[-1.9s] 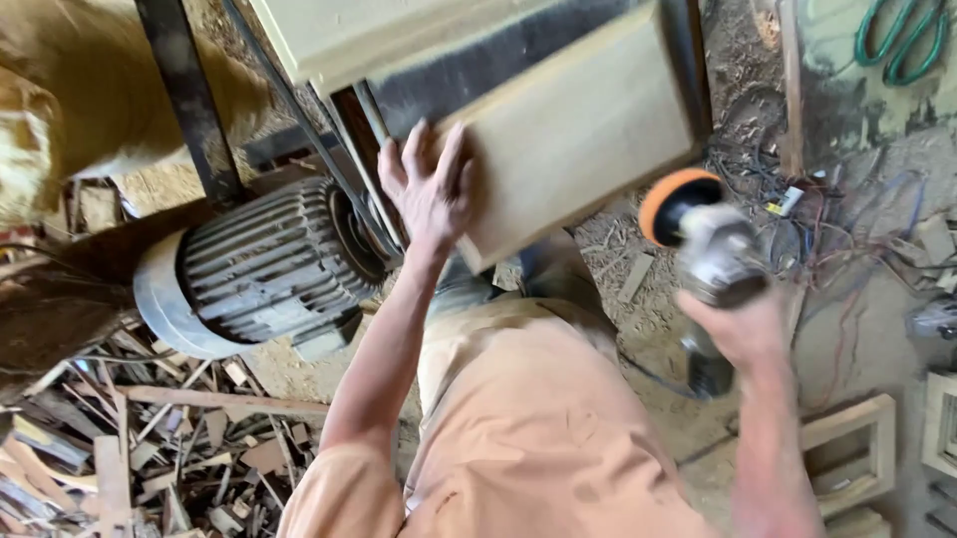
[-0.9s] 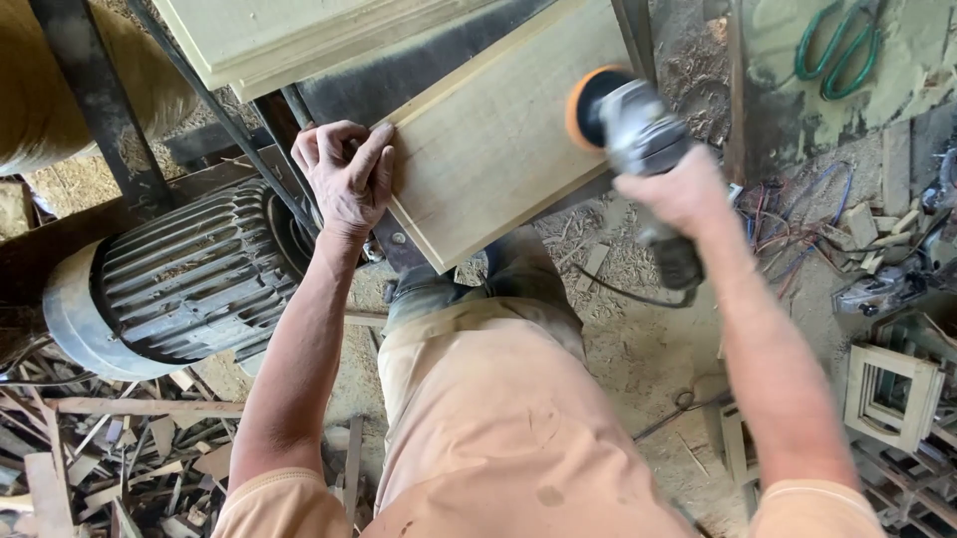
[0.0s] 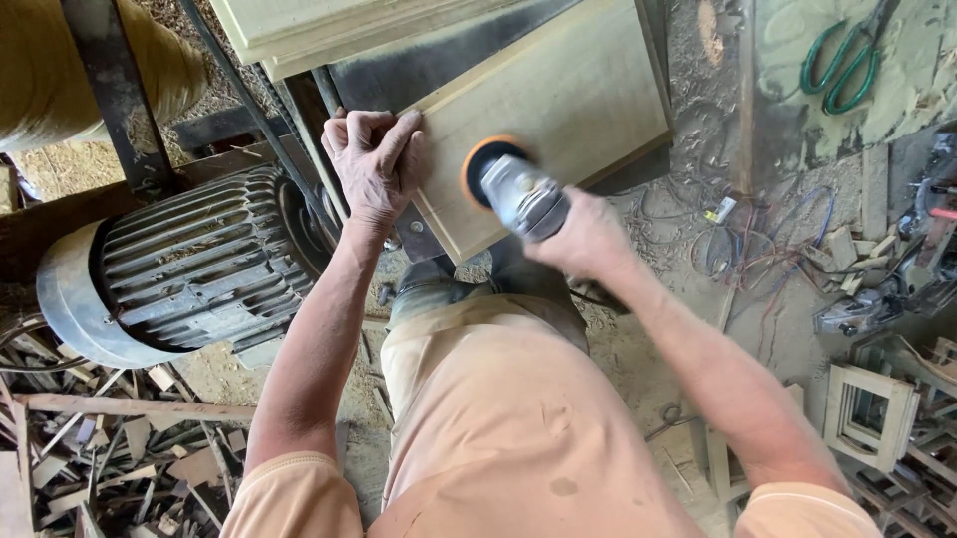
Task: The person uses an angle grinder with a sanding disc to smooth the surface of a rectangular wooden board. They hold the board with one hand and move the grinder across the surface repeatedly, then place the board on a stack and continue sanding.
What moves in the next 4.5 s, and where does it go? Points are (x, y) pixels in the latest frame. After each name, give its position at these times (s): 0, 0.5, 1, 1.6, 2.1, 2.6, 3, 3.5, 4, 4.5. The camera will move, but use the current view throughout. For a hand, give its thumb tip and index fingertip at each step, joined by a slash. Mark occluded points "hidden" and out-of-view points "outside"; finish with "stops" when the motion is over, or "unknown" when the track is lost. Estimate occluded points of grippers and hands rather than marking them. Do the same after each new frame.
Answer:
angle grinder with orange sanding disc: (522, 197) (673, 89) (641, 152) (666, 154) (716, 102) (614, 164) (521, 220) (675, 82) (613, 129) (673, 122)
right hand: (522, 248)/(554, 221) (624, 148)/(652, 131) (622, 202)/(631, 186) (627, 211)/(650, 191) (687, 155)/(695, 140) (596, 210)/(616, 201) (521, 264)/(546, 232) (653, 139)/(662, 115) (601, 183)/(611, 176) (655, 179)/(664, 155)

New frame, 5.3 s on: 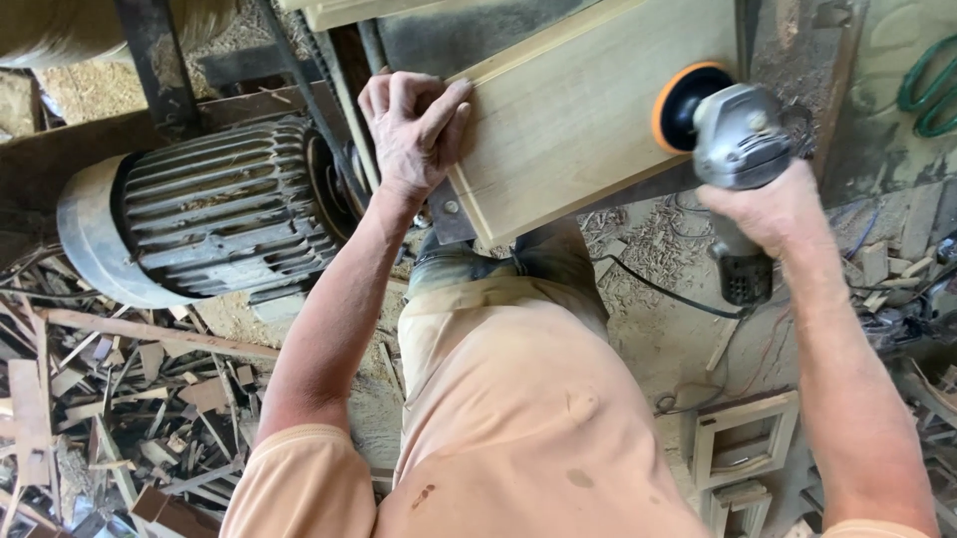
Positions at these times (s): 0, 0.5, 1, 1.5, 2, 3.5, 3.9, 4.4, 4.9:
angle grinder with orange sanding disc: (739, 142) (685, 120) (500, 130) (645, 63) (730, 33) (596, 134) (506, 181) (652, 94) (764, 58)
rectangular wooden panel: (591, 112) (570, 105) (578, 94) (557, 120) (577, 105) (568, 101) (570, 103) (565, 109) (576, 103)
left hand: (465, 99)/(468, 82) (498, 225)/(452, 181) (502, 227)/(458, 184) (501, 227)/(458, 181) (499, 225)/(457, 182) (496, 247)/(461, 206) stops
right hand: (706, 199)/(718, 177) (656, 174)/(674, 172) (492, 194)/(526, 159) (600, 140)/(635, 110) (692, 111)/(705, 86) (571, 213)/(595, 183) (504, 234)/(537, 193) (624, 164)/(656, 142) (725, 127)/(737, 103)

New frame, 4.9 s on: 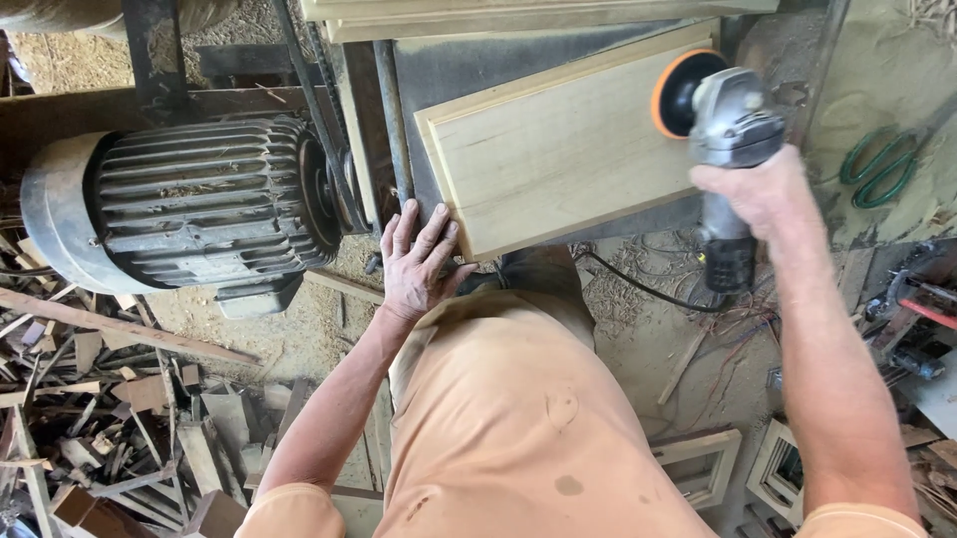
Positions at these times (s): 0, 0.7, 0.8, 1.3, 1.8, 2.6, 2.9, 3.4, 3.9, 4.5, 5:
angle grinder with orange sanding disc: (733, 126) (528, 203) (512, 215) (613, 178) (728, 144) (619, 198) (533, 228) (634, 213) (737, 191) (498, 270) (724, 210)
left hand: (476, 265)/(455, 229) (472, 270)/(453, 239) (472, 270)/(452, 242) (472, 269)/(454, 244) (471, 271)/(451, 245) (469, 269)/(452, 242) (466, 269)/(449, 243) (466, 270)/(452, 245) (467, 269)/(452, 244) (367, 240)/(381, 221) (482, 269)/(497, 217)
right hand: (696, 180)/(707, 161) (515, 261)/(539, 229) (496, 269)/(528, 235) (587, 235)/(611, 217) (689, 196)/(698, 182) (582, 260)/(608, 235) (520, 284)/(552, 247) (590, 267)/(622, 245) (698, 238)/(709, 219) (493, 313)/(526, 284) (675, 249)/(704, 231)

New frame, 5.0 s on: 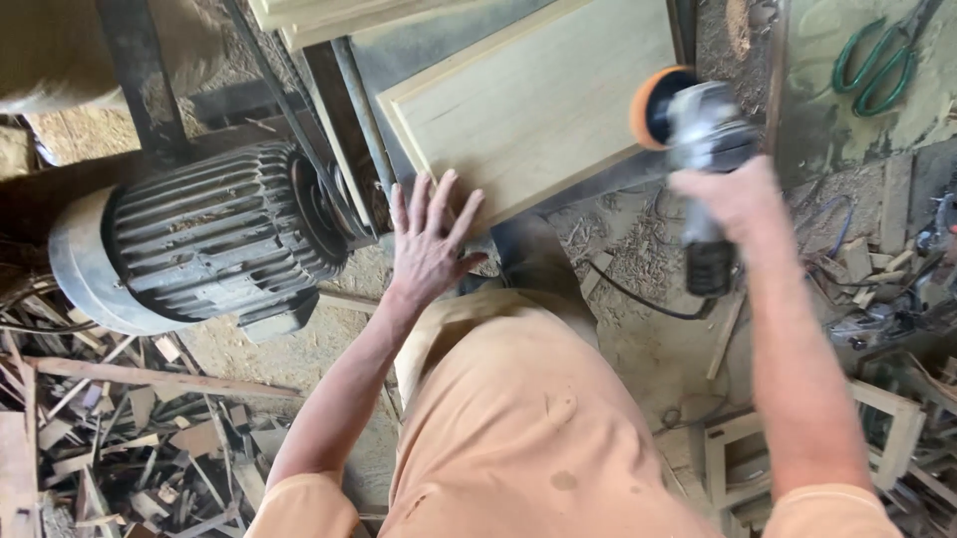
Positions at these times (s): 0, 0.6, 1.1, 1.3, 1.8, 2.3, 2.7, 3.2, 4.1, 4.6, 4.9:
angle grinder with orange sanding disc: (709, 138) (809, 284) (734, 291) (711, 281) (842, 259) outside outside outside outside (811, 274) (564, 264)
rectangular wooden panel: (531, 117) (575, 121) (502, 133) (505, 131) (520, 140) hidden hidden outside hidden hidden hidden
long wooden panel with arched end: (307, 7) (307, 7) (307, 7) (307, 7) (307, 7) (307, 7) (307, 7) (307, 7) outside (536, 160) (536, 155)
left hand: (481, 250)/(483, 191) (426, 226)/(424, 201) (351, 126)/(340, 120) (374, 155)/(342, 121) (423, 175)/(415, 189) unknown
right hand: (666, 186)/(694, 165) (761, 296)/(772, 290) (684, 307)/(707, 283) (665, 304)/(683, 280) (770, 278)/(775, 286) outside outside outside outside (750, 291)/(768, 285) (565, 314)/(583, 281)

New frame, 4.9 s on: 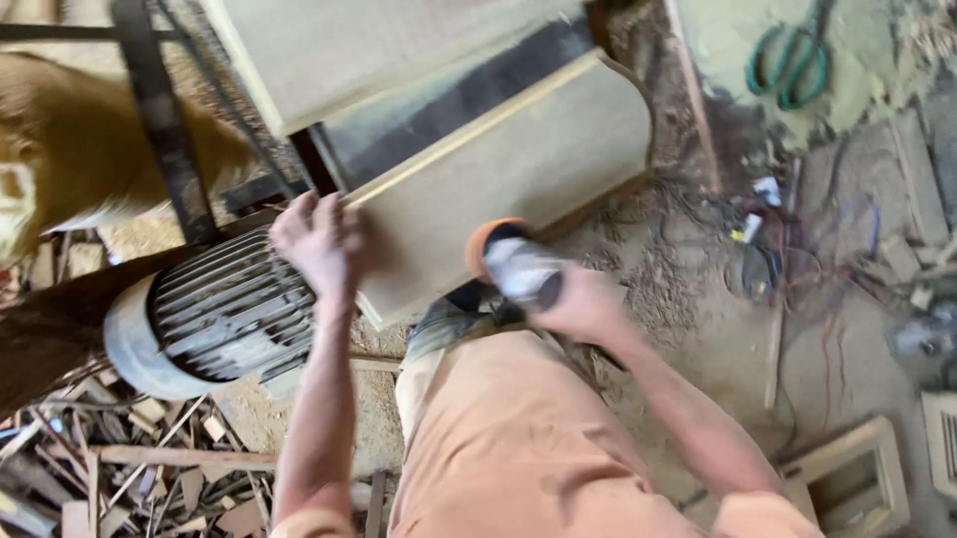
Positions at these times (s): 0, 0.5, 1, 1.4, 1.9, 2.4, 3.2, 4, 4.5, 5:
angle grinder with orange sanding disc: (522, 272) (602, 145) (645, 118) (474, 204) (538, 122) (560, 104) (425, 178) (629, 85) (620, 87) (540, 134)
long wooden panel with arched end: (501, 187) (482, 195) (489, 197) (491, 186) (473, 198) (476, 198) (481, 188) (491, 201) (485, 201) (483, 192)
left hand: (333, 218)/(324, 212) (328, 210)/(325, 196) (331, 211)/(327, 195) (326, 212)/(319, 193) (355, 230)/(292, 225) (351, 235)/(291, 226) (369, 262)/(322, 256) stops
right hand: (526, 319)/(546, 288) (588, 202)/(610, 192) (616, 172)/(638, 157) (477, 254)/(501, 228) (533, 174)/(554, 165) (532, 163)/(558, 149) (432, 221)/(453, 203) (609, 139)/(625, 124) (601, 140)/(616, 125) (532, 190)/(547, 168)

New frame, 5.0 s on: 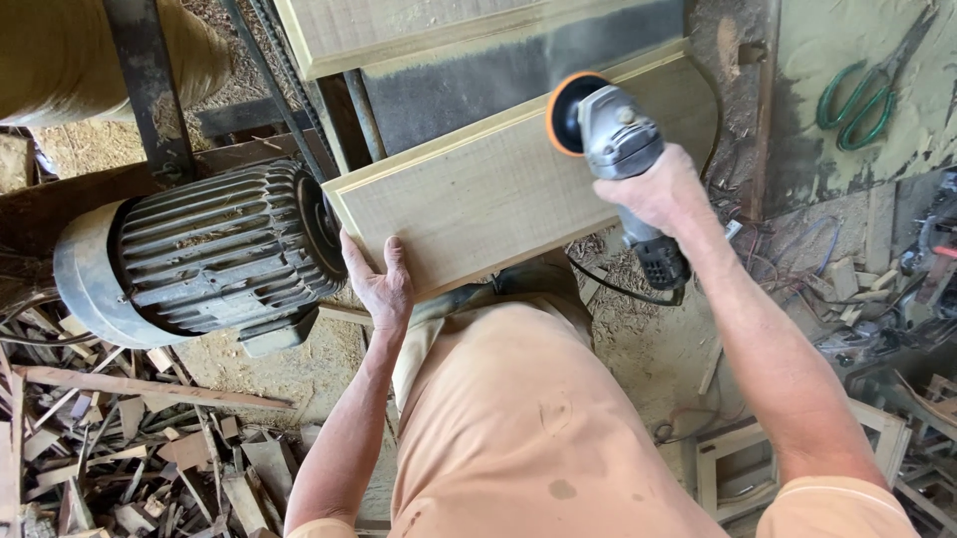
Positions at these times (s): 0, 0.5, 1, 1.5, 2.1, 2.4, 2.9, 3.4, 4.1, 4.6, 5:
angle grinder with orange sanding disc: (618, 138) (508, 194) (683, 134) (759, 106) (698, 120) (554, 148) (401, 194) (430, 183) (701, 82) (451, 173) (432, 187)
left hand: (394, 237)/(339, 224) (395, 241)/(341, 224) (398, 241)/(342, 222) (398, 244)/(345, 228) (395, 239)/(345, 220) (395, 245)/(344, 224) (421, 264)/(364, 242) (420, 265)/(365, 243) (432, 254)/(355, 235) (430, 260)/(345, 228) (428, 264)/(350, 230)
right hand: (596, 197)/(615, 175) (502, 244)/(530, 217) (637, 189)/(664, 180) (724, 157)/(733, 152) (671, 178)/(678, 157) (538, 208)/(564, 186) (412, 244)/(434, 214) (437, 238)/(458, 216) (675, 147)/(679, 130) (449, 232)/(475, 202) (425, 245)/(455, 214)

